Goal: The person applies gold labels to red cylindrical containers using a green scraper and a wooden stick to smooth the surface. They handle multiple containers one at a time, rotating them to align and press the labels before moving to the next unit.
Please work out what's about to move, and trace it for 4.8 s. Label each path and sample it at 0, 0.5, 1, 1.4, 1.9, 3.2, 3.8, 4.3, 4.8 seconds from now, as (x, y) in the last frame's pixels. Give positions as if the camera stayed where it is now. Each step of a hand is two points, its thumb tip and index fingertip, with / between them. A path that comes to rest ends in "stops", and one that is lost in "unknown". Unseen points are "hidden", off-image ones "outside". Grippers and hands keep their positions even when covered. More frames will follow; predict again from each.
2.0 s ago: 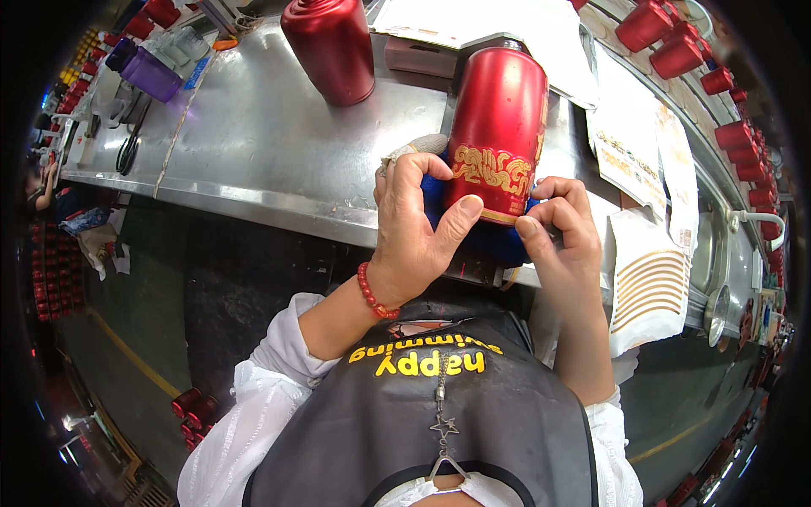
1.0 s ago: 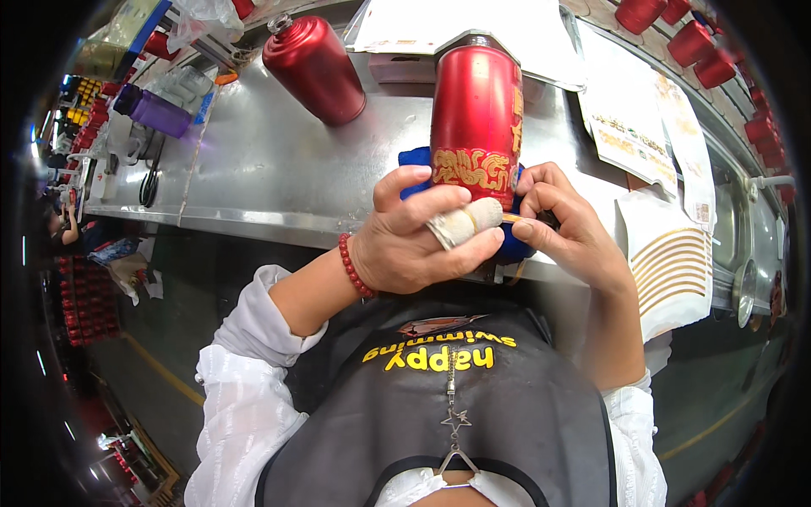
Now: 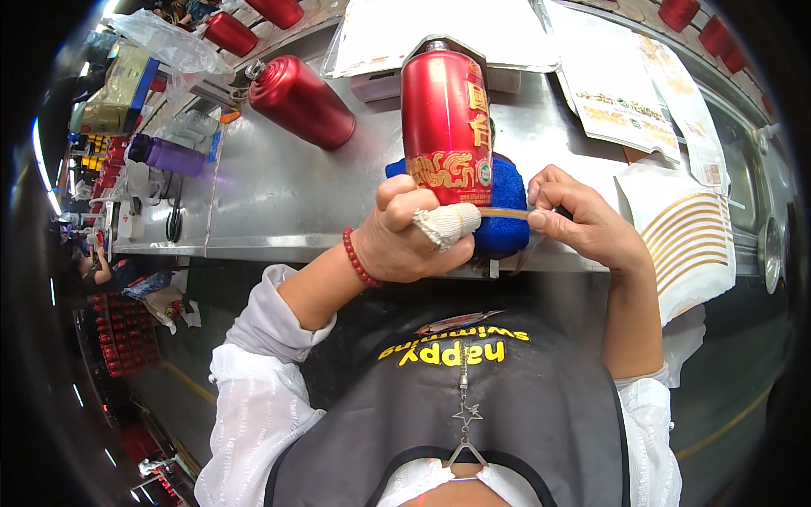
left hand: (449, 234)/(465, 241) (452, 232)/(469, 241) (444, 232)/(458, 242) (452, 232)/(471, 241) (445, 210)/(410, 142) (441, 242)/(457, 245) (454, 231)/(469, 237) (453, 231)/(475, 231) (456, 235)/(471, 236)
right hand: (528, 223)/(550, 225) (533, 221)/(554, 226) (528, 217)/(552, 223) (526, 213)/(549, 217) (550, 215)/(575, 218) (537, 214)/(556, 221) (525, 214)/(543, 217) (519, 212)/(539, 215) (508, 210)/(529, 210)

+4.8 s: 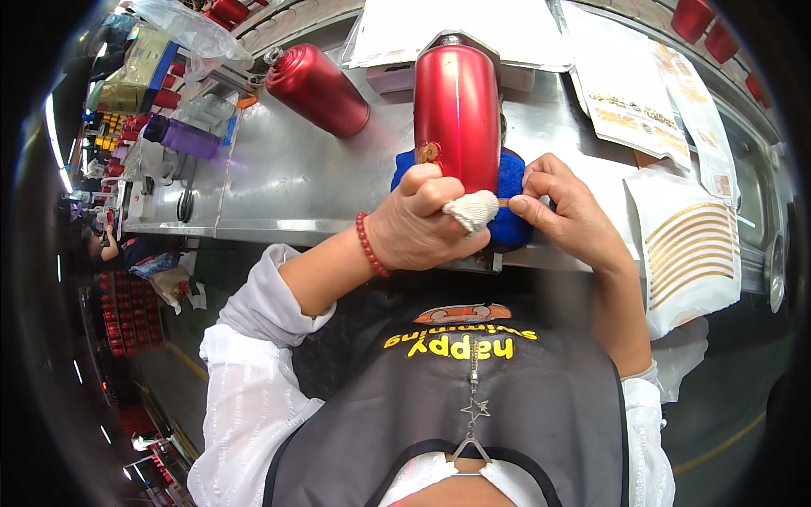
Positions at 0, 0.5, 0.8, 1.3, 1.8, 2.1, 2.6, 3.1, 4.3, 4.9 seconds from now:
thin gold label strip: (503, 202) (499, 202) (488, 203) (469, 204) (464, 205) (465, 206) (472, 205) (461, 205) (474, 202) (472, 204)
left hand: (459, 227)/(474, 229) (458, 230)/(477, 233) (469, 213)/(485, 185) (459, 194)/(430, 133) (439, 187)/(415, 129) (444, 193)/(417, 126) (460, 199)/(415, 119) (418, 182)/(407, 120) (440, 215)/(418, 128) (430, 202)/(425, 131)
right hand: (512, 204)/(533, 206) (510, 203)/(529, 205) (515, 206)/(526, 200) (494, 219)/(508, 204) (494, 216)/(508, 204) (495, 216)/(509, 206) (496, 216)/(509, 206) (495, 216)/(509, 205) (501, 213)/(516, 205) (504, 213)/(518, 203)

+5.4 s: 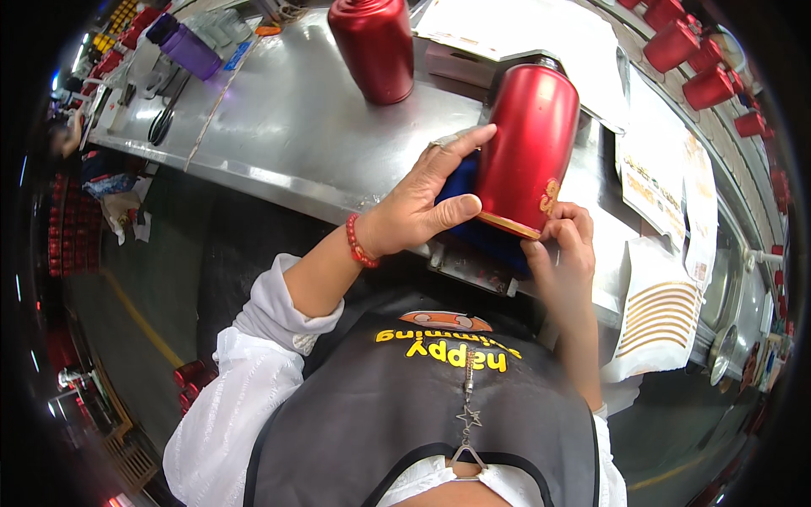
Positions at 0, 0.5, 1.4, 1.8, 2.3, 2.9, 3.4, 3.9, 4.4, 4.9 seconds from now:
left hand: (480, 210)/(488, 132) (505, 220)/(487, 122) (493, 237)/(514, 192) (502, 231)/(529, 158) (512, 227)/(530, 143) (495, 226)/(527, 157) (484, 224)/(513, 214) (487, 234)/(520, 201) (488, 226)/(519, 226) (491, 219)/(521, 212)
right hand: (525, 240)/(542, 238) (523, 243)/(540, 238) (530, 236)/(544, 223) (555, 228)/(559, 211) (563, 235)/(564, 220) (545, 225)/(552, 203) (553, 230)/(554, 212) (557, 231)/(560, 208) (556, 230)/(559, 210) (557, 238)/(560, 218)

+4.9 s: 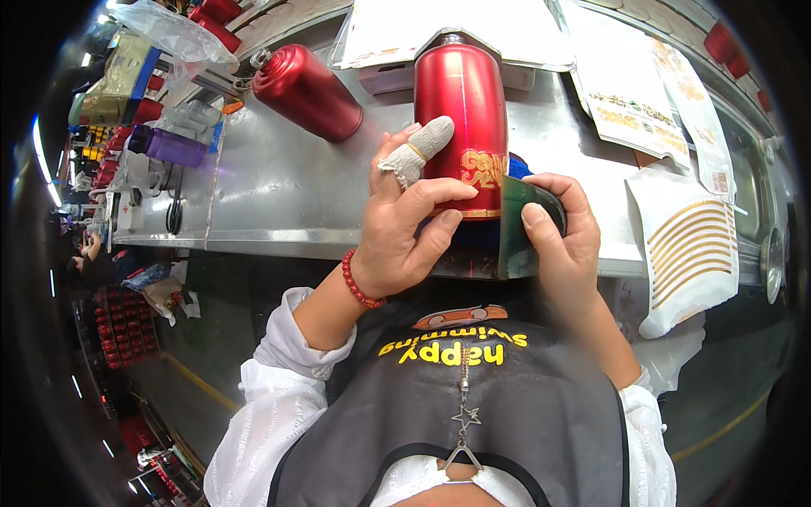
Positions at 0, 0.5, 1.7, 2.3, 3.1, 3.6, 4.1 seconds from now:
red bottle with gold decoration: (461, 129) (463, 128) (463, 129) (462, 125) (459, 128) (458, 129) (447, 141)
thin gold label strip: (475, 213) (484, 214) (451, 213) (454, 212) (456, 211) (449, 211) (449, 233)
green scraper: (523, 224) (527, 238) (520, 245) (534, 228) (510, 227) (505, 226) hidden
left hand: (451, 213)/(472, 196) (449, 213)/(472, 208) (473, 208)/(468, 162) (465, 233)/(489, 224) (455, 218)/(431, 160) (465, 208)/(417, 142) (451, 230)/(390, 157)
right hand: (527, 206)/(526, 184) (528, 223)/(525, 201) (523, 230)/(520, 208) (533, 209)/(530, 187) (510, 210)/(509, 189) (515, 213)/(510, 187) (720, 146)/(714, 138)

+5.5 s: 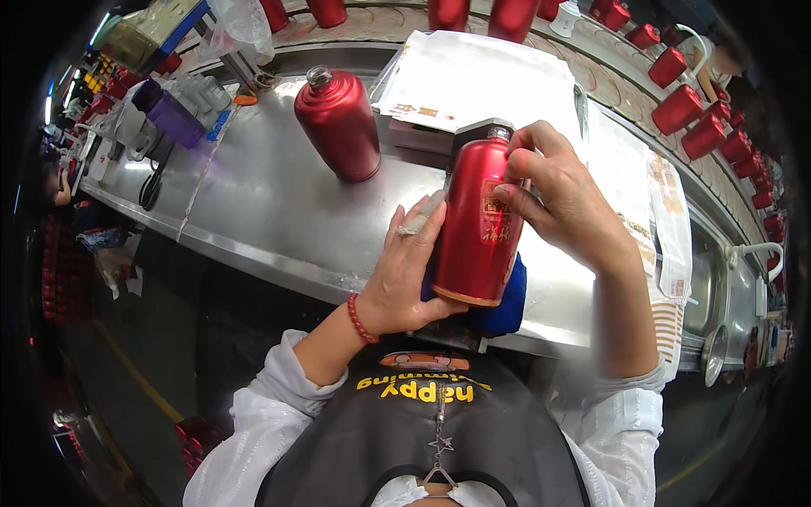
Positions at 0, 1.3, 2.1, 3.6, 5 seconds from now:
left hand: (468, 306)/(440, 201) (486, 206)/(462, 154) (491, 209)/(460, 149) (486, 207)/(456, 149) (472, 260)/(488, 189)
right hand: (502, 193)/(511, 180) (503, 244)/(502, 197) (505, 247)/(503, 202) (507, 248)/(506, 198) (548, 194)/(552, 184)

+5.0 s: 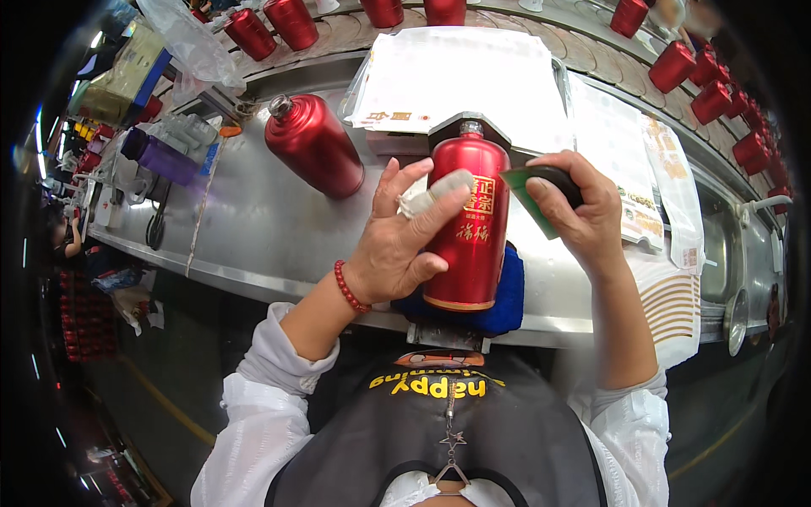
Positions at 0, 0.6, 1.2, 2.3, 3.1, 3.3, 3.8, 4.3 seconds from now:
red bottle with gold decoration: (465, 219) (467, 222) (466, 218) (271, 455) (282, 473) (282, 475) (227, 465) hidden
green scraper: (539, 196) (523, 212) (494, 293) hidden hidden hidden hidden hidden
left hand: (454, 265)/(465, 188) (486, 192)/(498, 141) (461, 115)/(477, 143) (256, 466)/(253, 468) (271, 480)/(275, 489) (272, 482)/(269, 487) (233, 462)/(228, 462) (454, 342)/(464, 304)
right hand: (529, 183)/(533, 170) (516, 207)/(523, 192) (502, 274)/(490, 255) (465, 165)/(472, 150) (498, 140)/(504, 129) (499, 136)/(504, 125) (612, 95)/(603, 85) (673, 142)/(635, 131)

